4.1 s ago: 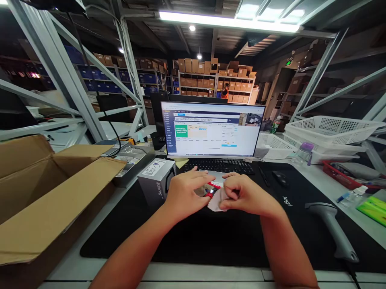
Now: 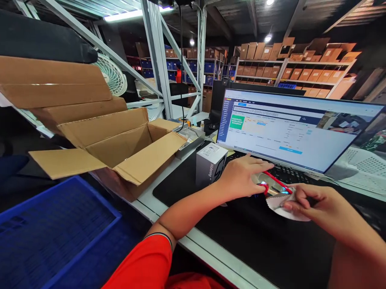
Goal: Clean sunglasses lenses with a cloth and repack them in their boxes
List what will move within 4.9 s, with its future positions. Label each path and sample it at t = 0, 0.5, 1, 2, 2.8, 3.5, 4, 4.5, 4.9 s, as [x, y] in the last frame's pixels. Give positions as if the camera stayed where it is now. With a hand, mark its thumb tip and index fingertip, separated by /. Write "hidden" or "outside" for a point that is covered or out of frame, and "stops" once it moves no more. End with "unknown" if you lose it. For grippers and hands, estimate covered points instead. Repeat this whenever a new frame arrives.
red-framed sunglasses: [275, 186] [271, 186] [275, 182] [296, 185] [287, 174] [272, 171] [278, 206] stops
white cleaning cloth: hidden [280, 212] [269, 196] [320, 188] [304, 180] [329, 190] [283, 199] [300, 211] [308, 213]
left hand: [266, 184]/[273, 169] [256, 179]/[271, 171] [265, 178]/[280, 169] [267, 196]/[286, 192] [265, 185]/[280, 182] [260, 172]/[258, 176] [264, 200]/[266, 197] [268, 200]/[259, 196] [268, 199]/[260, 196]

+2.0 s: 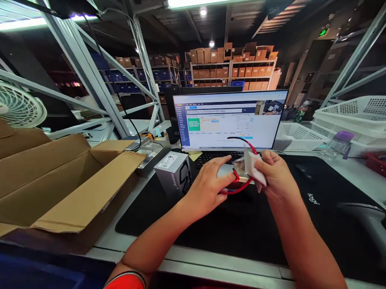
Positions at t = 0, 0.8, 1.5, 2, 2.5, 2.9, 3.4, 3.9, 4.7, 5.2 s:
red-framed sunglasses: [240, 171] [234, 163] [221, 165] [234, 193] [232, 194] [232, 192] [204, 152] [189, 144] [193, 141] [193, 141]
white cleaning cloth: [253, 168] [244, 164] [261, 166] [235, 186] [248, 191] [253, 190] [278, 184] [272, 182] stops
shallow silver box tray: [227, 171] [227, 171] [227, 171] [227, 171] [227, 171] [227, 171] [227, 171] [233, 171] [231, 185] [229, 187]
left hand: [224, 188]/[235, 179] [222, 178]/[232, 172] [212, 169]/[210, 173] [224, 192]/[225, 189] [225, 191]/[218, 191] [225, 191]/[218, 191] [208, 161]/[207, 157] [193, 149]/[195, 150] [200, 153]/[200, 150] [200, 153]/[202, 150]
right hand: [246, 160]/[265, 167] [241, 159]/[255, 166] [258, 160]/[281, 165] [233, 189]/[251, 189] [246, 195]/[266, 186] [248, 196]/[269, 186] [272, 168]/[276, 168] [224, 181]/[223, 182] [220, 207]/[217, 196] [222, 208]/[216, 195]

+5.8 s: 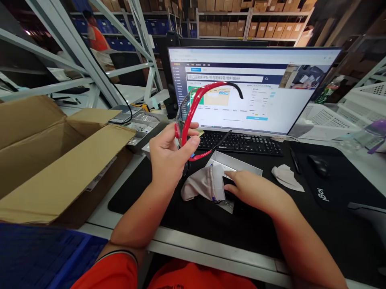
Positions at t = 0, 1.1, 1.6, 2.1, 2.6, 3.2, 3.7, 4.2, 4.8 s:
red-framed sunglasses: [188, 124] [254, 146] [248, 152] [249, 155] [247, 154] [239, 142] [324, 117] [263, 166] [215, 187]
grey pouch with blue drawstring: [204, 184] [204, 184] [204, 184] [204, 184] [204, 184] [204, 184] [178, 198] [206, 186] [202, 190]
left hand: [198, 136]/[199, 135] [219, 160]/[210, 162] [205, 151]/[213, 149] [208, 158]/[214, 156] [212, 159]/[211, 171] [218, 146]/[219, 142] [232, 195]/[219, 190] [207, 189]/[205, 202] [193, 196]/[197, 211]
right hand: [226, 185]/[225, 180] [305, 147]/[292, 141] [280, 144]/[270, 143] [269, 147]/[261, 149] [263, 154]/[254, 153] [268, 149]/[265, 148] [352, 131]/[361, 132] [289, 167]/[283, 162] [232, 185]/[233, 191]

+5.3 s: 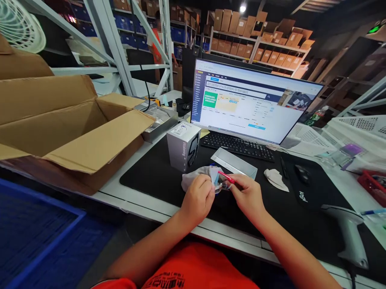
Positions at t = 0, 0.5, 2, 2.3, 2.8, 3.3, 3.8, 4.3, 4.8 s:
grey pouch with blue drawstring: [201, 177] [193, 178] [208, 177] [210, 178] [209, 182] [205, 185] [202, 187] [198, 188] [194, 188]
left hand: [212, 186]/[215, 192] [210, 198]/[211, 203] [182, 193]/[181, 204] [185, 189]/[187, 184] [191, 203]/[189, 197] [186, 195]/[182, 197] [179, 193]/[176, 193] [178, 190]/[173, 185] [190, 194]/[183, 189]
right hand: [228, 181]/[223, 181] [208, 192]/[206, 195] [266, 166]/[262, 168] [267, 172]/[264, 170] [257, 179]/[255, 178] [239, 183]/[239, 187] [239, 190]/[238, 191] [237, 192]/[237, 193] [239, 181]/[235, 174]

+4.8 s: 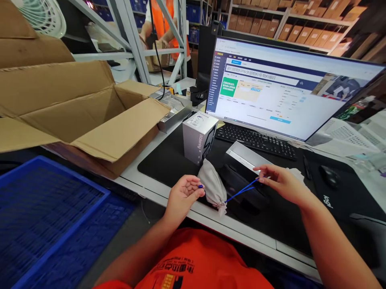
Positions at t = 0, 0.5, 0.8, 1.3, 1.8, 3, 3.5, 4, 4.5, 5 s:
grey pouch with blue drawstring: [212, 185] [213, 188] [216, 194] [222, 196] [223, 198] [222, 203] [223, 202] [221, 199] [218, 185] [206, 188]
left hand: [205, 188]/[198, 182] [213, 180]/[211, 167] [248, 170]/[245, 169] [256, 168]/[249, 179] [249, 165]/[245, 176] [243, 166]/[245, 167] [245, 166]/[246, 170] [247, 170]/[244, 179] [234, 156]/[234, 163] [236, 178]/[239, 178]
right hand: [257, 179]/[252, 170] [247, 168]/[246, 166] [245, 168]/[243, 166] [250, 169]/[246, 165] [254, 167]/[250, 161] [250, 167]/[249, 161] [249, 169]/[244, 167] [253, 161]/[252, 166] [248, 158]/[242, 161] [236, 175]/[231, 178]

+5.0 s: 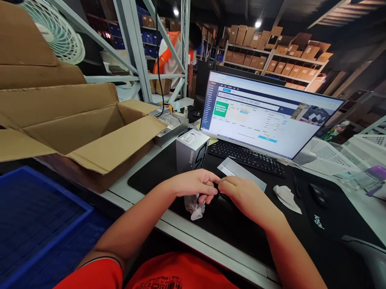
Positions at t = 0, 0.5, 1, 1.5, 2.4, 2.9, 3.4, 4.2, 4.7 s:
grey pouch with blue drawstring: [194, 204] [207, 203] [209, 205] [209, 201] [209, 204] [212, 204] [209, 205] [214, 207] [211, 208]
left hand: [222, 194]/[226, 194] [224, 183]/[227, 180] [222, 181]/[223, 185] [228, 180]/[225, 181] [228, 178]/[222, 177] [233, 177]/[228, 180] [227, 179]/[220, 174] [236, 181]/[230, 178] [240, 181]/[232, 185]
right hand: [224, 191]/[219, 194] [224, 179]/[226, 182] [230, 189]/[225, 169] [226, 185]/[225, 184] [240, 172]/[241, 172] [229, 189]/[225, 181] [248, 186]/[245, 190] [250, 179]/[242, 172] [248, 173]/[244, 176]

